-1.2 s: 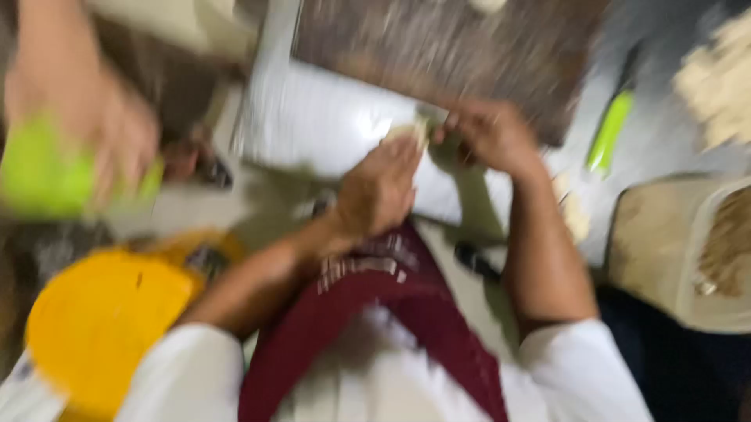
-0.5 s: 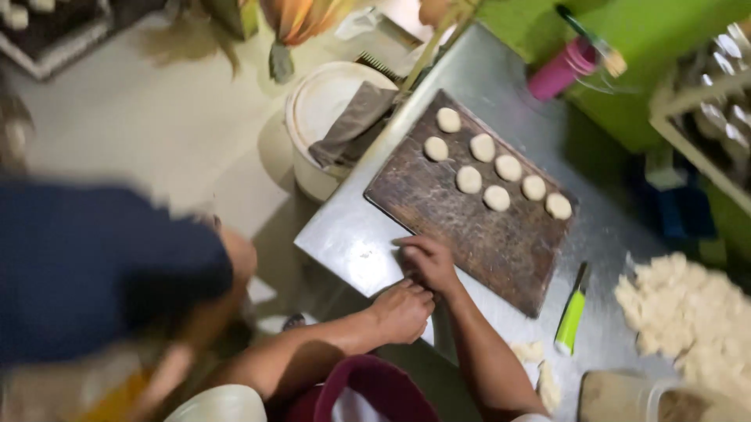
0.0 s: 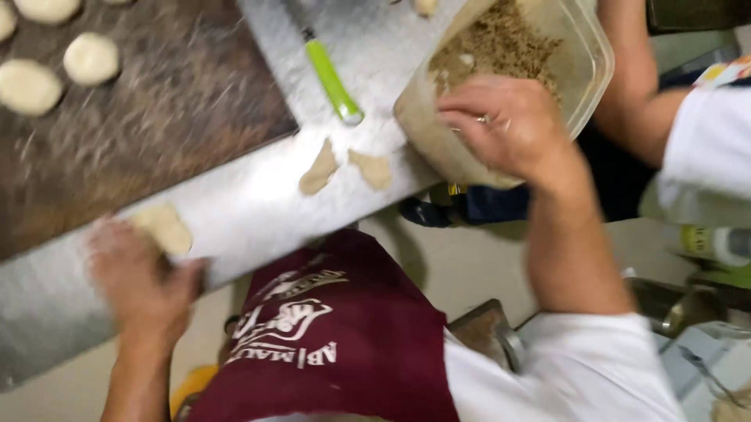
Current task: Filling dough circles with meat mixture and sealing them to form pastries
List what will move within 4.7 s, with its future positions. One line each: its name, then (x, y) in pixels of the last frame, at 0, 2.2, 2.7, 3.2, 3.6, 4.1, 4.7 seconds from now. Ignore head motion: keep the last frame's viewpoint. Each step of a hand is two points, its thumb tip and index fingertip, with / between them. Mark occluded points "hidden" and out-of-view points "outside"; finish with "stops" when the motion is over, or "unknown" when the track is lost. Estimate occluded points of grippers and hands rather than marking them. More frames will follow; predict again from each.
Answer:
dough piece: (162, 229) (284, 157) (370, 115) (472, 92) (436, 118) (242, 221) (190, 256)
metal fork: hidden (459, 143) (451, 150) (476, 137) (482, 133) (490, 130) (490, 130)
left hand: (201, 263)/(137, 223) (276, 162)/(274, 151) (367, 107)/(368, 110) (485, 86)/(468, 89) (449, 138)/(435, 96) (257, 221)/(229, 195) (191, 256)/(184, 254)
right hand: (439, 115)/(436, 113) (504, 149)/(512, 168) (500, 139)/(482, 141) (523, 155)/(515, 143) (511, 130)/(507, 119) (267, 225)/(250, 210) (203, 248)/(188, 249)

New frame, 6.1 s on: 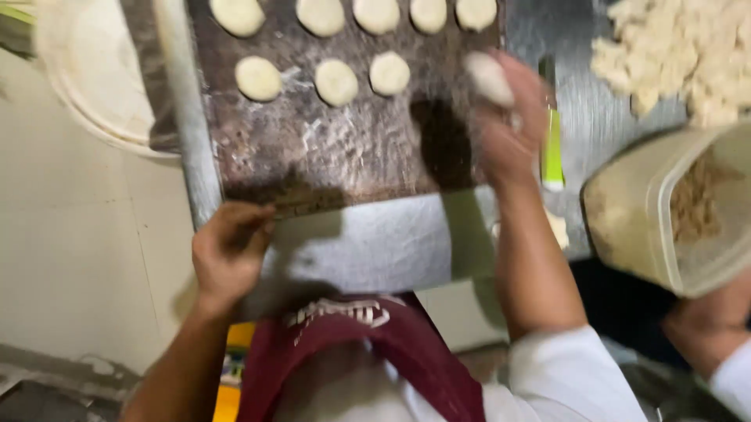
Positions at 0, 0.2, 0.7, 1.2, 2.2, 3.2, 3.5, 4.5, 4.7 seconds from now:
dough piece: (488, 80) (438, 82) stops
dough piece: (509, 218) (509, 218) (472, 219) (493, 239) (514, 218) (507, 229) (561, 218) (665, 250) (635, 270)
metal fork: (655, 231) (655, 231) (655, 231) (655, 231) (655, 231) (650, 230) (590, 246) (635, 242) (678, 226)
left hand: (271, 218)/(269, 209) (279, 213)/(278, 199) (437, 260)/(445, 253) (498, 275)/(508, 259) (492, 263)/(486, 236) (518, 231)/(516, 219) (586, 224)/(572, 208) (698, 266)/(681, 240) (652, 283)/(643, 250)
right hand: (473, 107)/(478, 85) (501, 145)/(499, 128) (479, 238)/(478, 233) (501, 257)/(499, 246) (554, 271)/(529, 265) (748, 240)/outside (675, 274)/(662, 284) (731, 278)/(734, 261) (712, 271)/(691, 262)

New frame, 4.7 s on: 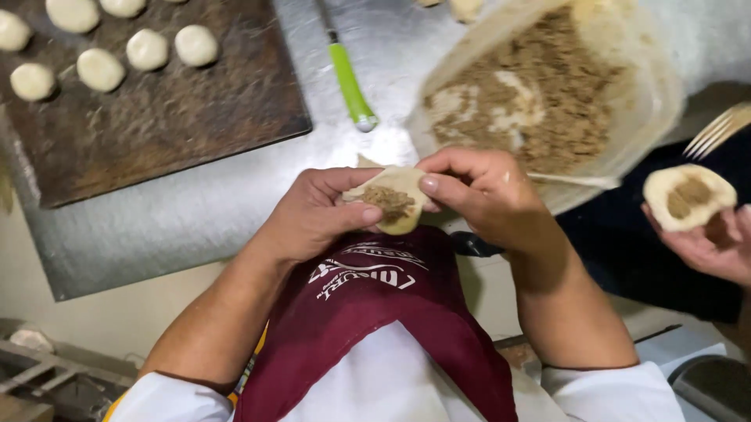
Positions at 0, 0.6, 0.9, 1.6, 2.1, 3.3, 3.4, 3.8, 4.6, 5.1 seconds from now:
dough piece: (390, 199) (267, 185) (284, 184) (281, 205) (247, 20) stops
dough piece: (368, 162) (368, 162) (368, 162) (368, 162) hidden hidden (350, 152) (358, 175) (355, 148) (444, 135)
metal fork: (571, 181) (571, 181) (571, 181) (571, 181) (571, 181) (571, 181) (571, 181) (571, 181) (481, 180) (532, 134)
left hand: (381, 210)/(390, 172) (242, 192)/(233, 172) (266, 190)/(269, 191) (190, 182)/(167, 137) (91, 165)/(76, 170) (330, 205)/(342, 173) (336, 166)/(350, 154) (353, 177)/(351, 166) (354, 148)/(367, 144) (424, 119)/(441, 121)
right hand: (423, 179)/(409, 172) (254, 188)/(246, 175) (270, 194)/(253, 164) (268, 208)/(267, 186) (274, 71)/(267, 37) (333, 139)/(324, 140) (460, 131)/(432, 132) (539, 160)/(537, 154) (506, 185)/(500, 194) (549, 170)/(549, 159)

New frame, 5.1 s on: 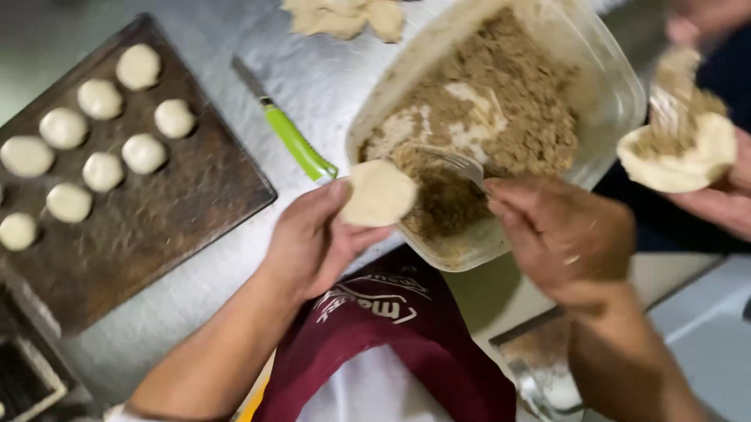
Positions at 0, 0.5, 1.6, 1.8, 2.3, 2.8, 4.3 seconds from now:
dough piece: (378, 193) (318, 238) (250, 292) (232, 281) (282, 250) (287, 247) (52, 277)
left hand: (345, 193)/(373, 177) (284, 246)/(315, 212) (228, 313)/(222, 283) (220, 300)/(205, 265) (270, 260)/(266, 257) (266, 255)/(259, 236) (151, 35)/(148, 7)
right hand: (495, 209)/(491, 196) (379, 226)/(373, 205) (242, 287)/(242, 280) (237, 306)/(206, 286) (277, 261)/(262, 254) (279, 249)/(249, 232) outside

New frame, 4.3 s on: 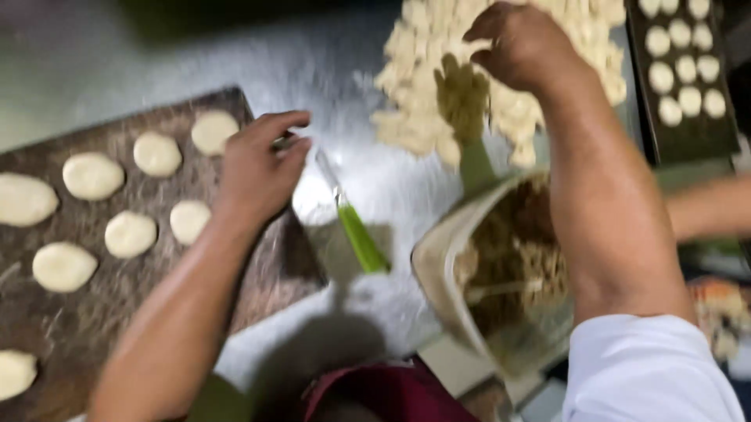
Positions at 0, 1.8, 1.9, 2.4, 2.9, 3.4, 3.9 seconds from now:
dough piece: hidden (219, 355) (211, 372) outside (273, 363) (278, 364) (282, 366)
clump of dough pieces: hidden (443, 128) (437, 211) (353, 294) stops
metal fork: (505, 288) (505, 288) (505, 288) (505, 288) (505, 288) (505, 288) (485, 292)
left hand: (303, 137)/(309, 114) (223, 360)/(187, 314) (217, 386)/(179, 341) outside outside outside/(276, 407) (274, 383)/(262, 367)
right hand: (480, 52)/(472, 31) (451, 154)/(464, 144) (435, 218)/(435, 201) outside/(190, 414) (278, 374)/(282, 347) (241, 356)/(240, 335) (509, 288)/(510, 281)

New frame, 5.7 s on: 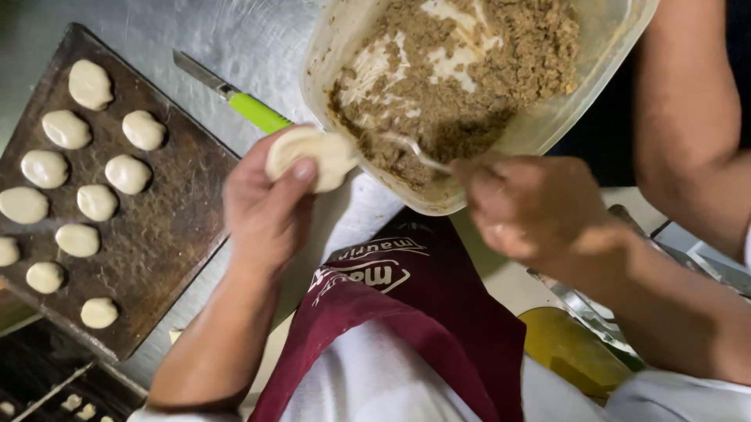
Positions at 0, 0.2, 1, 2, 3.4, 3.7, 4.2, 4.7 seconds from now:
dough piece: (311, 158) (338, 133) (380, 108) (343, 178) (254, 270) (245, 284) (92, 323) (89, 321)
triangular dough piece: (175, 335) (175, 335) (175, 335) (175, 335) (175, 335) (175, 335) (175, 335) (266, 277)
metal fork: (420, 154) (421, 170) (440, 132) (433, 148) (374, 200) (374, 200) hidden hidden
left hand: (312, 163)/(314, 130) (342, 147)/(338, 109) (392, 107)/(381, 90) (304, 161)/(342, 141) (261, 278)/(251, 268) (239, 296)/(226, 281) (51, 398)/(30, 402) (156, 381)/(155, 371)
right hand: (481, 187)/(463, 169) (475, 200)/(456, 187) (513, 182)/(496, 159) (460, 176)/(459, 158) (273, 270)/(234, 256) (267, 262)/(249, 248) (120, 323)/(93, 325) (255, 295)/(251, 278)

